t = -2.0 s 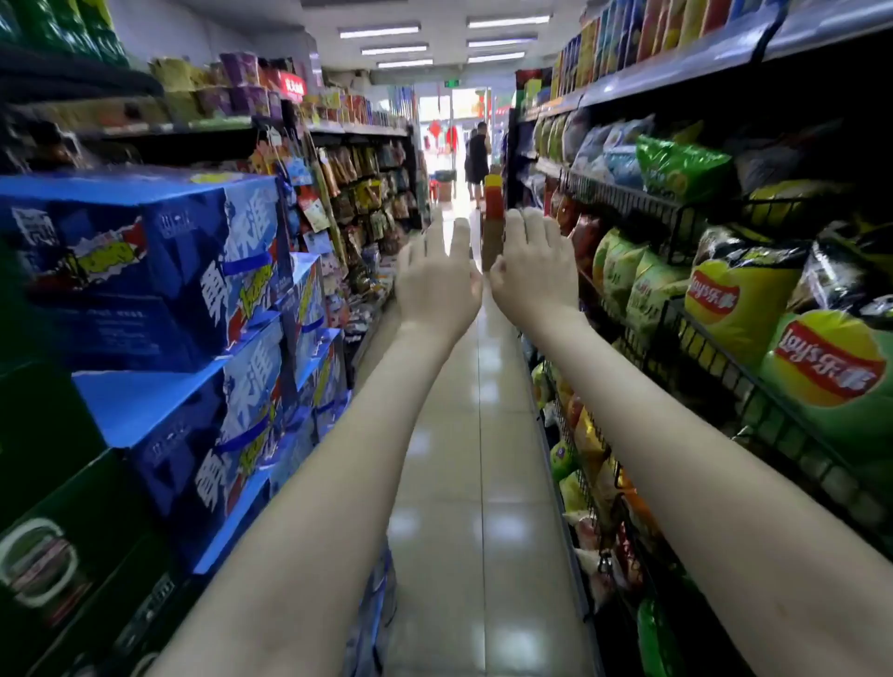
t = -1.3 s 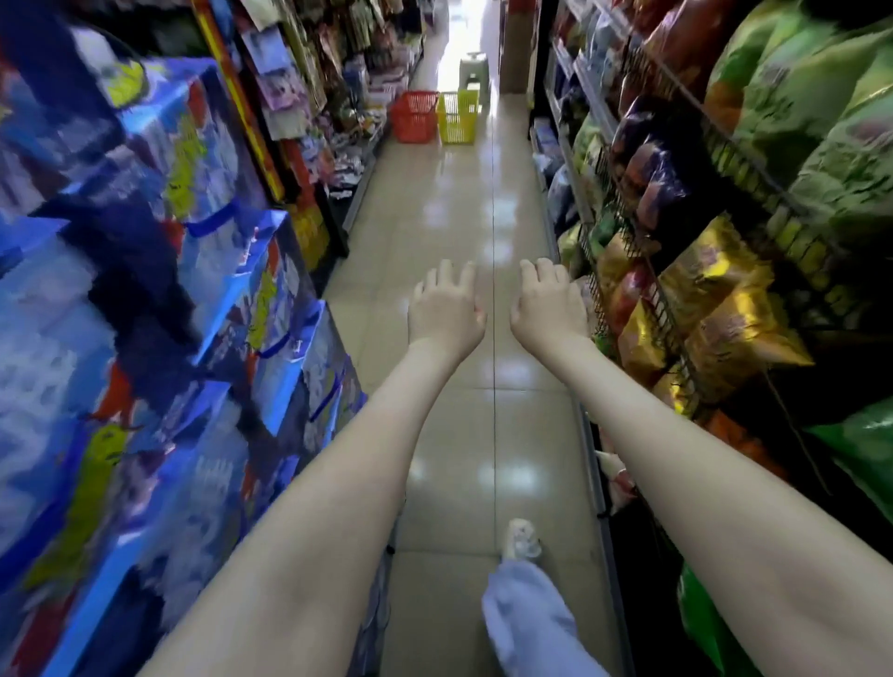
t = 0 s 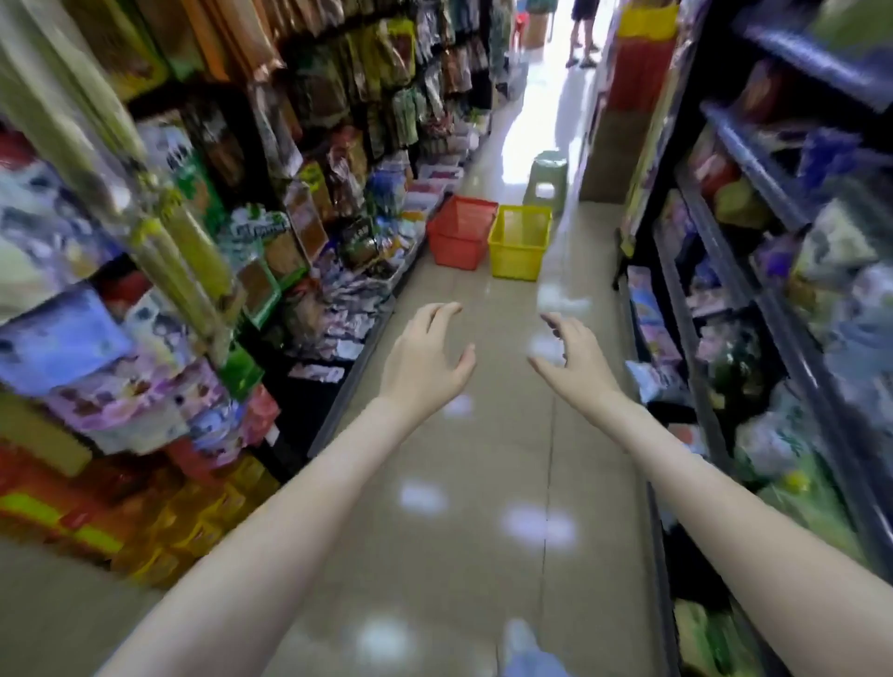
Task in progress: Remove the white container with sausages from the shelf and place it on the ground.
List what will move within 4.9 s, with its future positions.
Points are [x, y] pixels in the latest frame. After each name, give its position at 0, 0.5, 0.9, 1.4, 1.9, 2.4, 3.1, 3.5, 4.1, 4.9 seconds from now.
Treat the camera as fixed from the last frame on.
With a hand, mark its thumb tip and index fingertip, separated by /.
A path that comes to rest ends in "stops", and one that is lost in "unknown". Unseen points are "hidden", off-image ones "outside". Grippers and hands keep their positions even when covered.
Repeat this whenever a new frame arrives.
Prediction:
left hand: [469, 344]/[453, 310] [408, 128]/[398, 108] [457, 99]/[450, 83] [475, 73]/[468, 61] [495, 58]/[487, 52] [498, 57]/[489, 52] [501, 59]/[492, 54] [489, 64]/[480, 61] [457, 79]/[447, 77] [457, 121]/[447, 123]
right hand: [531, 353]/[541, 316] [442, 135]/[442, 108] [476, 99]/[475, 78] [499, 75]/[496, 61] [508, 56]/[502, 47] [502, 59]/[494, 49] [504, 57]/[495, 47] [489, 63]/[480, 56] [450, 72]/[441, 68] [454, 122]/[446, 122]

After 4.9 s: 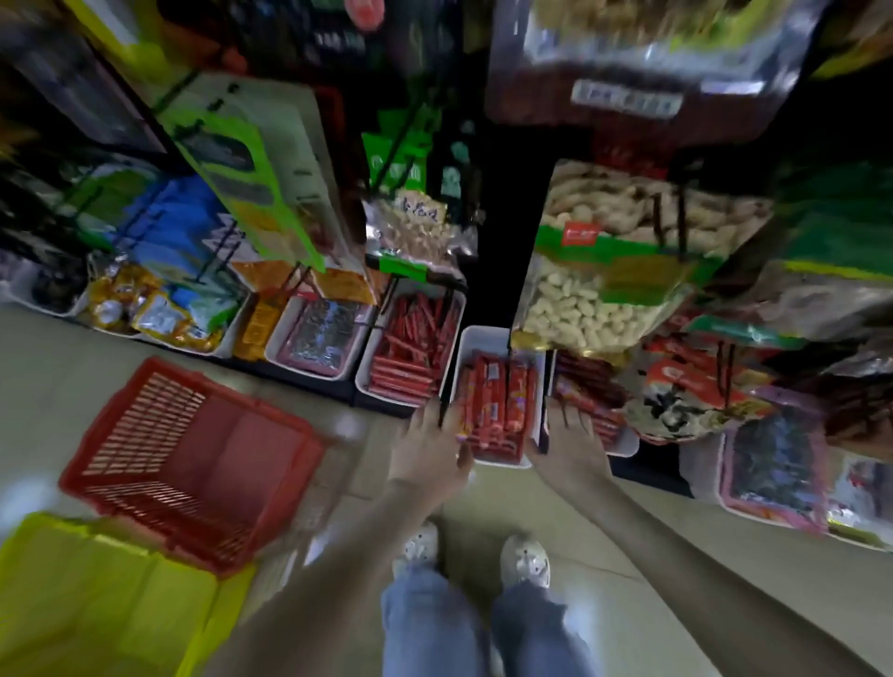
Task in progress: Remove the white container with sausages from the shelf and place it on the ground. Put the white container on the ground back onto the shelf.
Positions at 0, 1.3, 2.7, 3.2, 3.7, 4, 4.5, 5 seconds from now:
white container of sausages: [497, 398] [488, 423] [441, 495] [399, 491] [387, 484] [393, 479] [377, 464] [377, 464]
thick red sausage: [518, 395] [518, 395] [463, 472] [415, 474] [397, 460] [396, 456] [383, 446] [383, 446]
thick red sausage: [493, 395] [493, 395] [438, 475] [395, 484] [381, 477] [380, 472] [375, 465] [375, 465]
left hand: [468, 440]/[455, 394] [489, 497]/[457, 443] [439, 518]/[407, 496] [398, 510]/[365, 487] [399, 560]/[371, 499] [414, 543]/[411, 491] [500, 470]/[486, 434] [572, 450]/[550, 412]
right hand: [521, 429]/[545, 393] [484, 482]/[524, 452] [447, 524]/[464, 482] [408, 513]/[418, 464] [426, 539]/[417, 481] [450, 505]/[431, 474] [551, 465]/[572, 455] [579, 450]/[633, 444]

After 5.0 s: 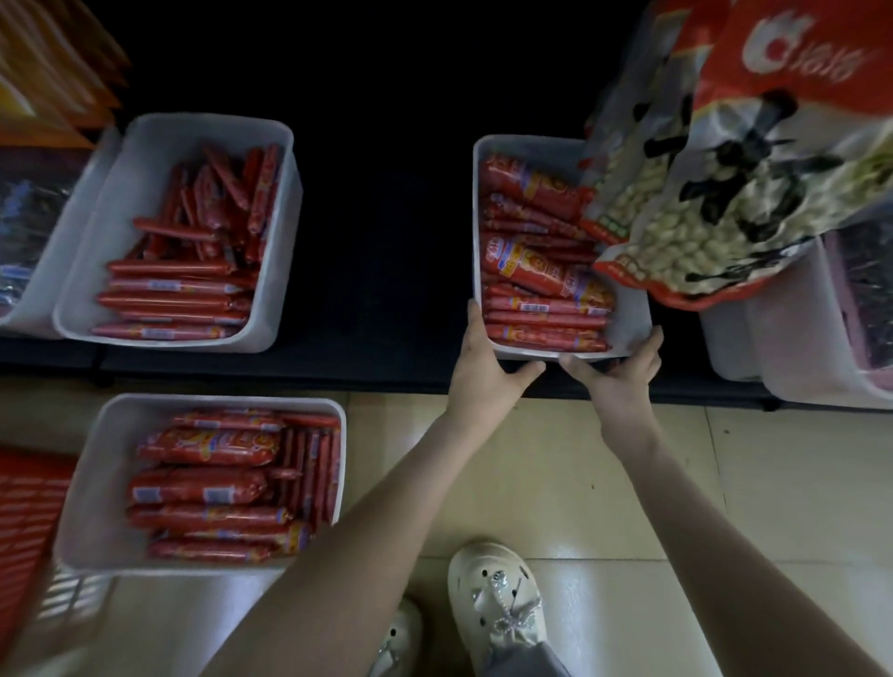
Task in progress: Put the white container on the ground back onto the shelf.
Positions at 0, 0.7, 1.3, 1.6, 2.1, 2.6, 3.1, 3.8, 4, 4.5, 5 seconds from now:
white container of sausages: [555, 251] [509, 317] [476, 301] [482, 295] [487, 323] [485, 368] [570, 505] [705, 504] [697, 484] stops
left hand: [545, 360]/[489, 302] [483, 418]/[405, 350] [483, 428]/[452, 335] [418, 388]/[414, 325] [420, 315]/[344, 246] [418, 347]/[351, 330] [586, 549]/[490, 492] [706, 524]/[647, 493] [685, 504]/[624, 446] [390, 432]/[330, 380] [220, 407]/[161, 339]
right hand: [556, 360]/[649, 329] [532, 435]/[610, 407] [507, 380]/[596, 325] [449, 423]/[479, 352] [523, 367]/[617, 334] [557, 393]/[581, 386] [705, 562]/[723, 536] [776, 507]/[865, 499] [702, 497]/[774, 457] [447, 418]/[487, 341] [253, 375]/[219, 311]

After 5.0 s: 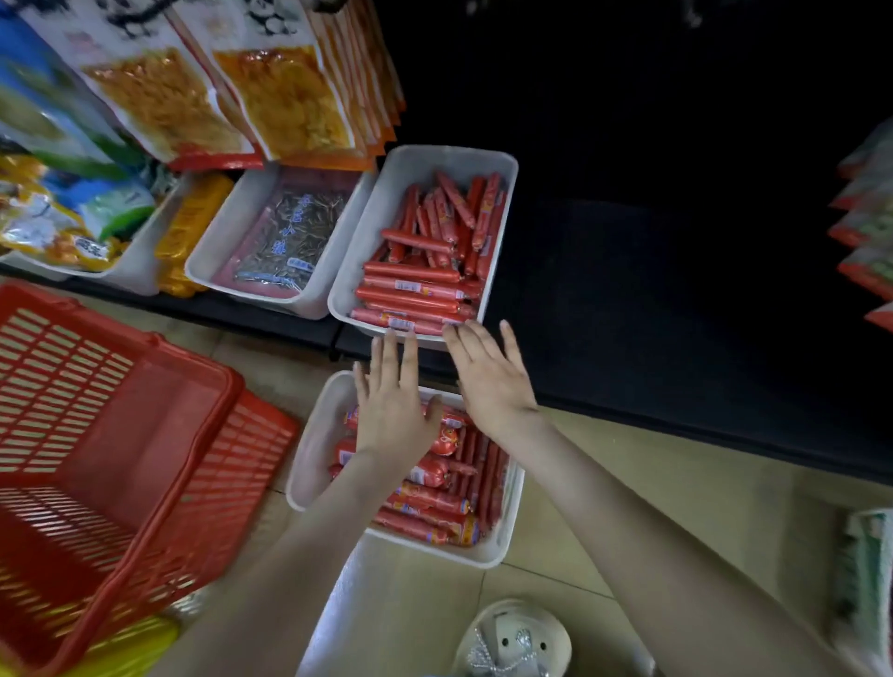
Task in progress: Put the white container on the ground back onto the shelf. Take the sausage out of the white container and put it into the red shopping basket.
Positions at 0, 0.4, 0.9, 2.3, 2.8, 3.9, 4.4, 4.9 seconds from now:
white container of thin sausages: [426, 244] [470, 261] [519, 279] [723, 532] [681, 537] [648, 534] stops
left hand: [437, 395]/[405, 329] [470, 388]/[441, 318] [528, 365]/[500, 309] [714, 512]/[597, 463] [660, 549]/[570, 494] [91, 623]/outside [171, 655]/[73, 614] [315, 591]/[275, 498]
right hand: [466, 372]/[451, 312] [542, 334]/[562, 305] [577, 354]/[640, 309] [843, 605]/outside [769, 589]/[817, 573] [136, 549]/[53, 508] [233, 570]/[182, 521] [414, 521]/[357, 441]

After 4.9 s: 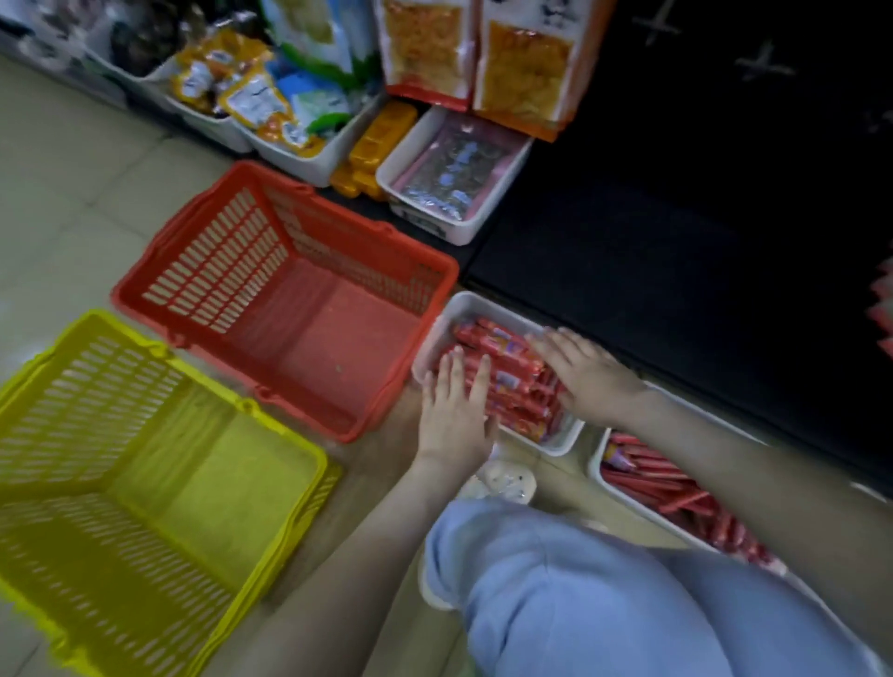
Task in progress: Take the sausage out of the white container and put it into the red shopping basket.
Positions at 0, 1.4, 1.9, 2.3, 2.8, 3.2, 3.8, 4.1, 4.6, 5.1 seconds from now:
thick red sausage: [500, 349] [543, 343] [349, 298] [318, 350] [310, 375] [363, 334] stops
thick red sausage: [502, 377] [502, 377] [502, 377] [502, 377] [502, 377] [502, 377] [502, 377] [493, 364] [508, 337] [350, 323]
left hand: [496, 410]/[481, 348] [493, 355]/[482, 316] [354, 305]/[336, 286] [278, 358]/[238, 336] [281, 377]/[242, 353] [409, 343]/[382, 304] [485, 391]/[483, 346] [500, 379]/[505, 341] [519, 353]/[500, 340] [300, 340]/[258, 329]
right hand: [559, 390]/[535, 329] [571, 355]/[562, 335] [385, 328]/[368, 287] [316, 373]/[314, 340] [313, 378]/[288, 341] [445, 315]/[444, 287] [506, 390]/[517, 356] [513, 391]/[515, 359] [513, 345]/[515, 297] [341, 343]/[326, 287]

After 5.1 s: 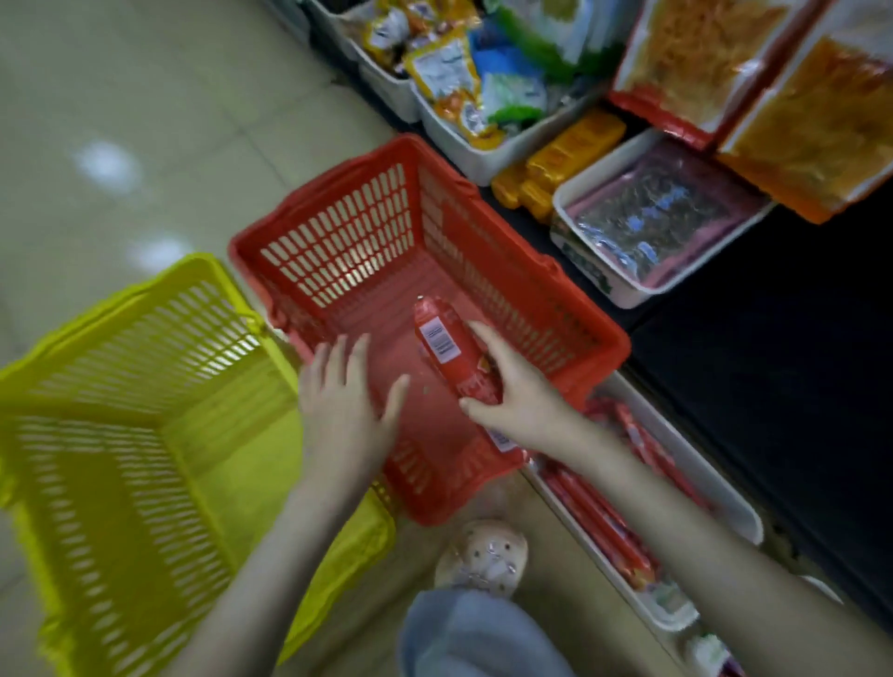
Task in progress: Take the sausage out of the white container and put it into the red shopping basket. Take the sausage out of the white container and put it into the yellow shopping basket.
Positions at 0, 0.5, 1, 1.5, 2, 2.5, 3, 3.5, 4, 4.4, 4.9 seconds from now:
thick red sausage: [465, 370] [387, 370] [419, 368] stops
thick red sausage: [694, 532] [694, 532] [694, 532] [694, 532] [694, 532] [694, 532] [660, 514] [652, 398] [384, 371] [397, 397] [397, 397]
left hand: [405, 381]/[361, 347] [361, 402]/[319, 361] [501, 410]/[473, 351] [587, 503]/[605, 464] [601, 528]/[614, 469] [593, 521]/[565, 493] [594, 533]/[587, 488] [416, 414]/[385, 360] [386, 403]/[347, 363] [394, 400]/[350, 358] outside
right hand: [453, 401]/[457, 324] [377, 409]/[370, 362] [532, 383]/[535, 334] [614, 544]/[621, 499] [643, 531]/[668, 493] [625, 554]/[617, 493] [650, 548]/[640, 488] [630, 459]/[660, 371] [399, 401]/[397, 353] [431, 366]/[436, 304] outside

